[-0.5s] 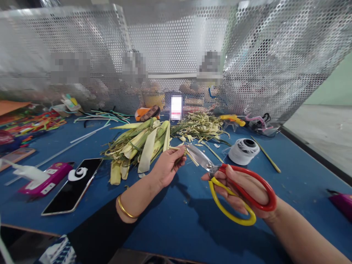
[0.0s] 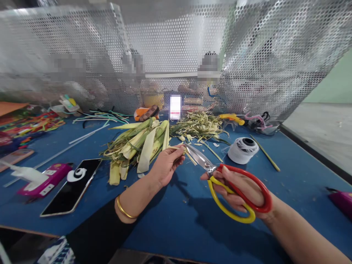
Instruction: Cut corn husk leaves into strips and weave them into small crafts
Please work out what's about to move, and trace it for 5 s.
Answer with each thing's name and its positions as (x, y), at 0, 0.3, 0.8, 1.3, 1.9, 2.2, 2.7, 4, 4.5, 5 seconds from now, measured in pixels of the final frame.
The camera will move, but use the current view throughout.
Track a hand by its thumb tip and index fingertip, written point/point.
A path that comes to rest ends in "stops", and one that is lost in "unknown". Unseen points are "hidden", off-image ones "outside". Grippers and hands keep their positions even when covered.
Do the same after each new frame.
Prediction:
scissors with red and yellow handles: (221, 177) (234, 161) (220, 173) (217, 174) (216, 175) (216, 175) (225, 170) (217, 167) stops
left hand: (186, 148)/(185, 147) (186, 147)/(187, 146) (188, 149)/(180, 147) (185, 152)/(181, 150) (185, 153)/(183, 157) (186, 154)/(184, 158) (187, 150)/(184, 147) (183, 149)/(186, 147) (182, 149)/(185, 151) (182, 149)/(185, 152)
right hand: (219, 166)/(203, 179) (244, 159)/(214, 156) (209, 180)/(208, 163) (217, 174)/(213, 159) (216, 177)/(212, 164) (218, 177)/(212, 165) (215, 175)/(213, 159) (214, 173)/(213, 153) (213, 173)/(213, 155) (216, 172)/(214, 155)

